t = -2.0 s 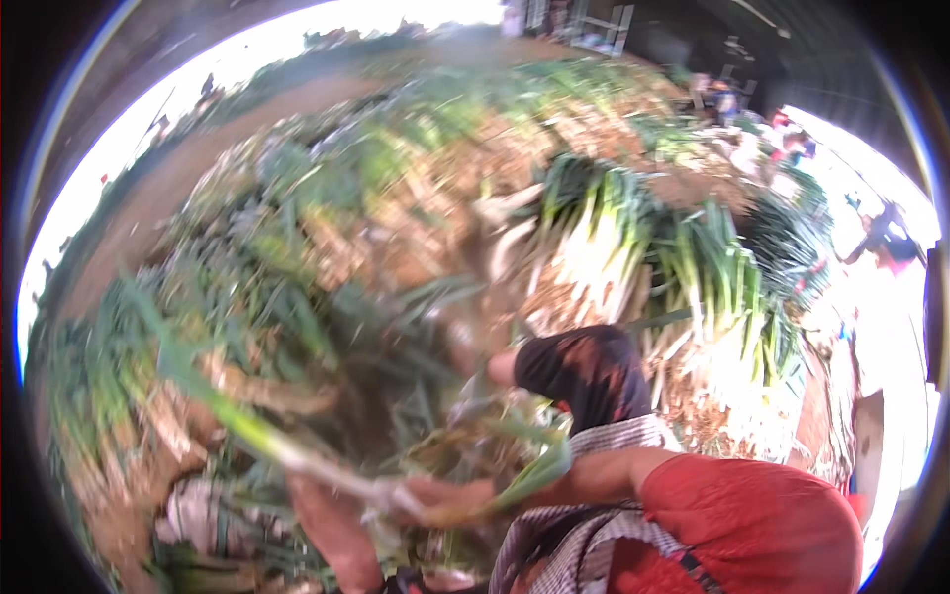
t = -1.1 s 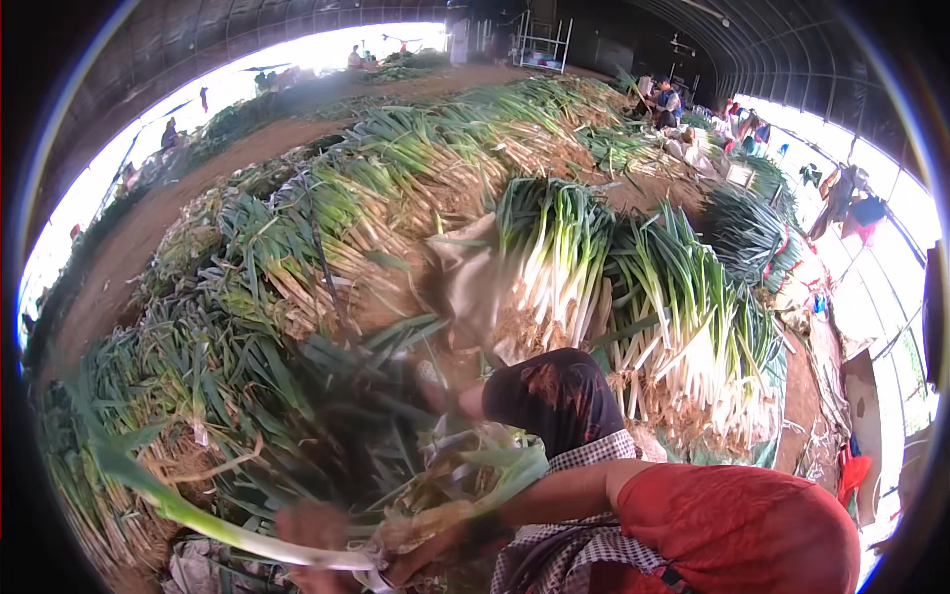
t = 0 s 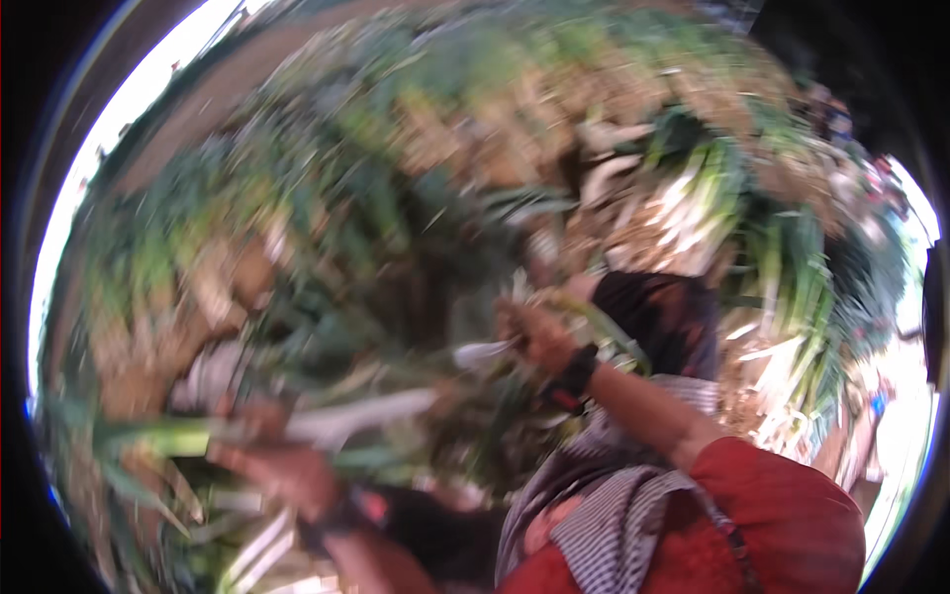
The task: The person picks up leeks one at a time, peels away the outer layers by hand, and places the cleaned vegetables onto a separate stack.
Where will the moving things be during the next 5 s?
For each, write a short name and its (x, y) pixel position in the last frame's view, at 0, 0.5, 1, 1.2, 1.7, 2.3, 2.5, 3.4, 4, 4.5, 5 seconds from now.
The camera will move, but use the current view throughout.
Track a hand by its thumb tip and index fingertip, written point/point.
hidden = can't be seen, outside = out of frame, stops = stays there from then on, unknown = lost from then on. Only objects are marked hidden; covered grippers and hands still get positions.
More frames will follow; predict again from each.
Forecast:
slender leek with white stalk: (237, 435) (234, 428) (247, 420) (255, 434) (248, 411) (367, 317) (395, 310) (383, 315) (380, 309) (410, 335) (335, 340)
left hand: (235, 439)/(228, 416) (223, 443)/(230, 383) (233, 431)/(244, 399) (227, 437)/(242, 413) (260, 420)/(274, 401) (407, 374)/(411, 366) (421, 373)/(407, 357) (392, 369)/(387, 352) (385, 376)/(400, 362) (400, 392)/(406, 373) (379, 383)/(382, 370)
right hand: (512, 306)/(495, 301) (392, 446)/(370, 413) (425, 448)/(407, 429) (467, 414)/(453, 391) (551, 412)/(546, 404) (366, 285)/(345, 236) (378, 263)/(352, 232) (431, 419)/(406, 410) (465, 328)/(455, 304) (434, 365)/(437, 350) (466, 358)/(458, 346)

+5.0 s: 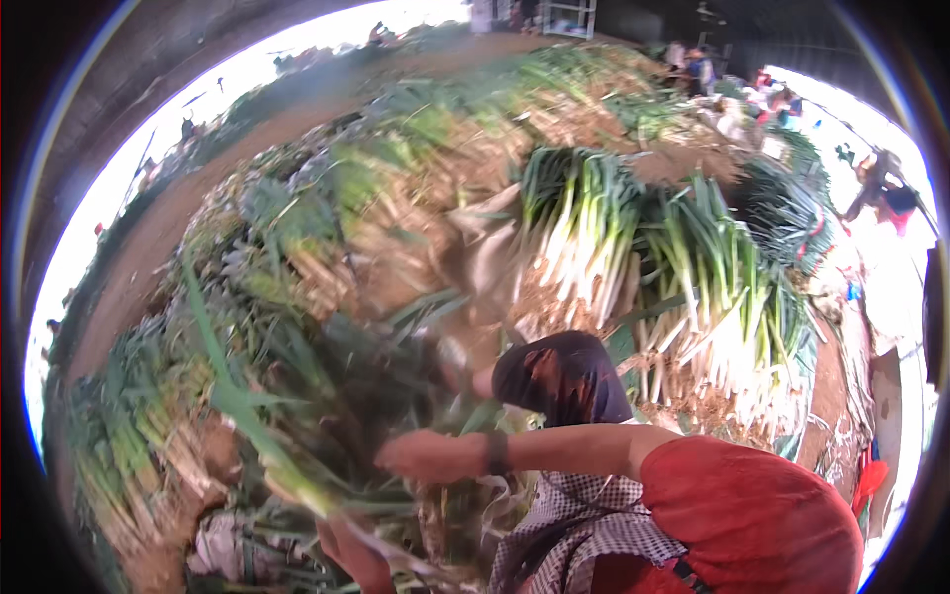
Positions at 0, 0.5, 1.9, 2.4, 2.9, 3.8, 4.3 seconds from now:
slender leek with white stalk: (297, 478) (289, 404) (295, 511) (306, 522) (309, 511) (310, 515) (322, 517)
left hand: (343, 506)/(344, 493) (314, 432)/(293, 412) (272, 548)/(261, 549) (349, 532)/(338, 525) (310, 530)/(313, 508) (309, 527)/(312, 511) (347, 510)/(350, 492)
right hand: (402, 470)/(392, 462) (417, 501)/(401, 488) (424, 539)/(419, 528) (434, 548)/(418, 538) (432, 542)/(430, 536) (443, 546)/(456, 546) (432, 543)/(443, 543)

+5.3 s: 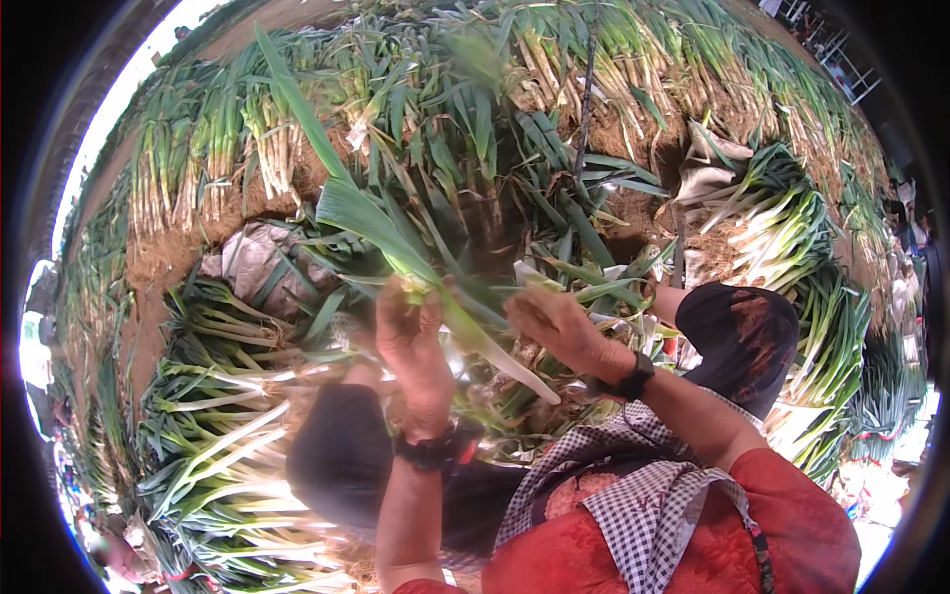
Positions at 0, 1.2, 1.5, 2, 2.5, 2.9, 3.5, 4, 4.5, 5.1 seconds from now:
slender leek with white stalk: (426, 282) (513, 289) (523, 294) (540, 306) (559, 310) (548, 321) (551, 335) (518, 341) (617, 286) (591, 273)
left hand: (433, 300)/(405, 271) (531, 335)/(516, 313) (525, 327)/(514, 308) (535, 345)/(537, 339) (533, 334)/(538, 316) (543, 338)/(543, 332) (551, 347)/(550, 351) (544, 374)/(542, 374) (511, 337)/(509, 316) (569, 317)/(566, 288)
right hand: (512, 326)/(512, 311) (492, 267)/(491, 264) (504, 263)/(509, 253) (526, 286)/(532, 280) (550, 273)/(554, 272) (536, 298)/(544, 286) (537, 314)/(544, 306) (523, 359)/(522, 340) (603, 231)/(592, 239) (598, 204)/(573, 209)

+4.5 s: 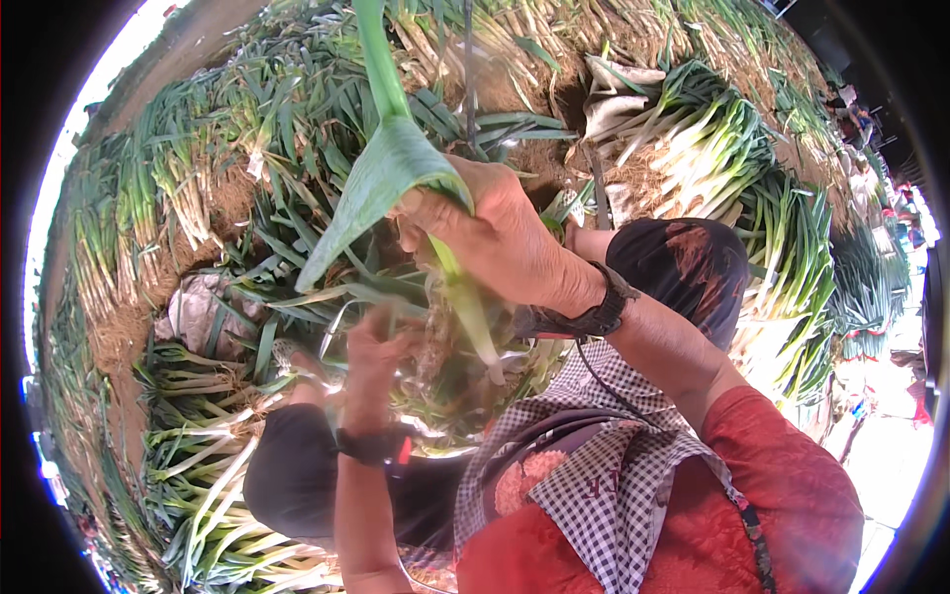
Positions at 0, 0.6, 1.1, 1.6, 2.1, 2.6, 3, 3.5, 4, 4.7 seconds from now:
slender leek with white stalk: (444, 255) (431, 247) (385, 266) (337, 265) (360, 258) (375, 265) (381, 264) (412, 259) (281, 301) (326, 279)
left hand: (412, 327)/(408, 305) (436, 297)/(431, 267) (365, 291)/(403, 275) (329, 286)/(351, 266) (350, 306)/(344, 285) (382, 307)/(374, 301) (390, 317)/(372, 303) (388, 295)/(391, 267) (282, 310)/(284, 266) (315, 299)/(334, 267)
right hand: (402, 203)/(406, 214) (382, 179)/(375, 190) (412, 274)/(379, 249) (419, 303)/(418, 290) (374, 295)/(366, 256) (392, 299)/(380, 267) (405, 302)/(392, 274) (503, 195)/(498, 194) (455, 265)/(456, 253) (368, 313)/(362, 308)

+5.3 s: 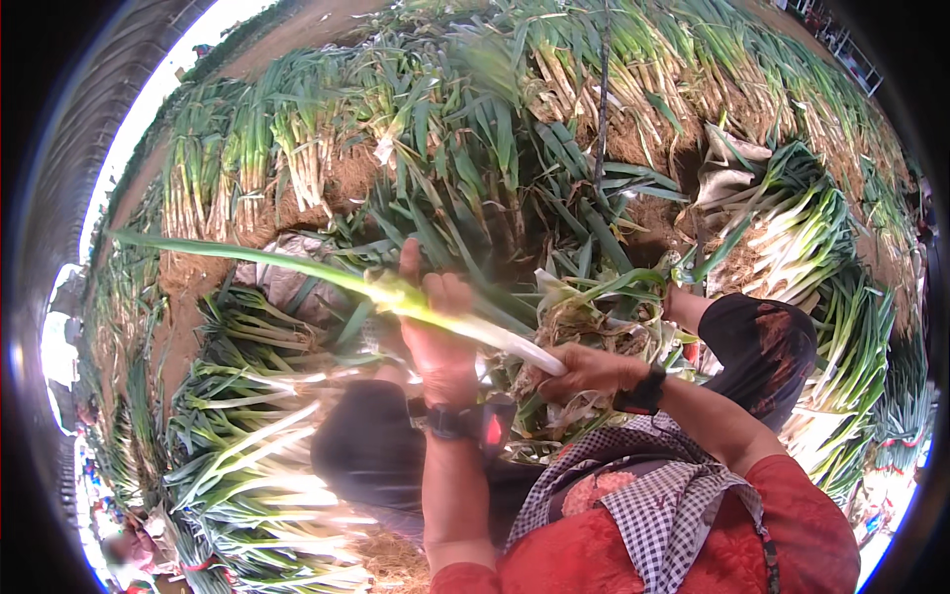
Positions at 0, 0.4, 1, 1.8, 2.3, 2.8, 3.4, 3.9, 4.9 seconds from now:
slender leek with white stalk: (401, 300) (414, 266) (413, 274) (427, 273) (421, 263) (464, 269) (455, 250) (477, 239) (410, 276)
left hand: (391, 291)/(417, 241) (426, 273)/(406, 270) (399, 262)/(380, 250) (381, 281)/(386, 255) (388, 278)/(383, 243) (449, 261)/(453, 252) (620, 369)/(612, 359) (559, 384)/(557, 378) (328, 275)/(346, 270)
right hand: (540, 387)/(529, 378) (554, 343)/(562, 327) (554, 348)/(555, 341) (549, 349)/(549, 338) (552, 335)/(551, 324) (576, 338)/(573, 333) (563, 346)/(555, 332) (559, 330)/(558, 312) (545, 396)/(549, 401)

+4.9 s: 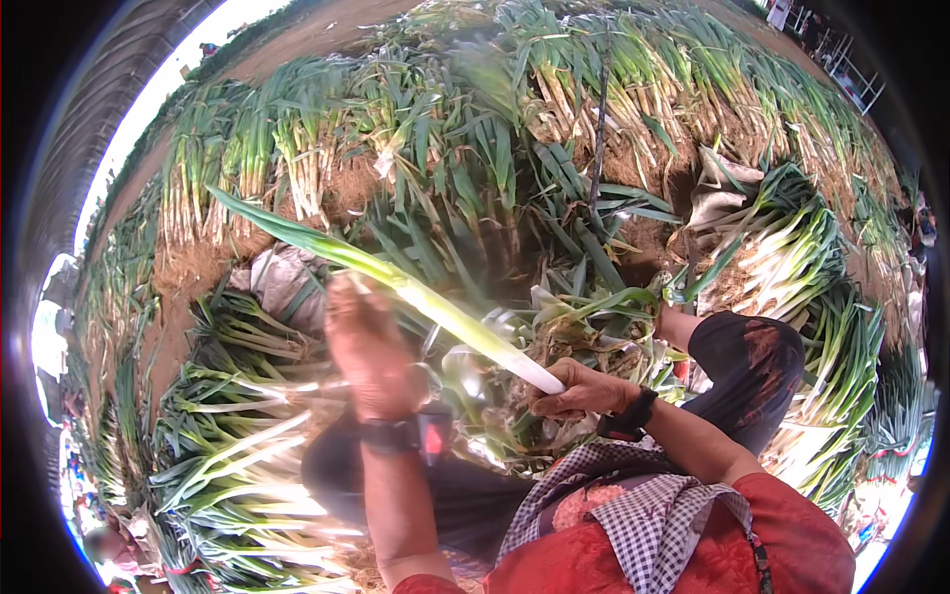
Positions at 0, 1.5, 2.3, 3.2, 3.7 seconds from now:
slender leek with white stalk: (408, 290) (440, 180) hidden hidden hidden
left hand: (329, 284)/(347, 280) (502, 378)/(503, 355) (342, 326)/(350, 317) (419, 370)/(432, 329) (453, 358)/(460, 333)
right hand: (539, 410)/(542, 415) (509, 345)/(513, 347) (526, 345)/(531, 345) (507, 263)/(521, 266) (533, 284)/(532, 286)

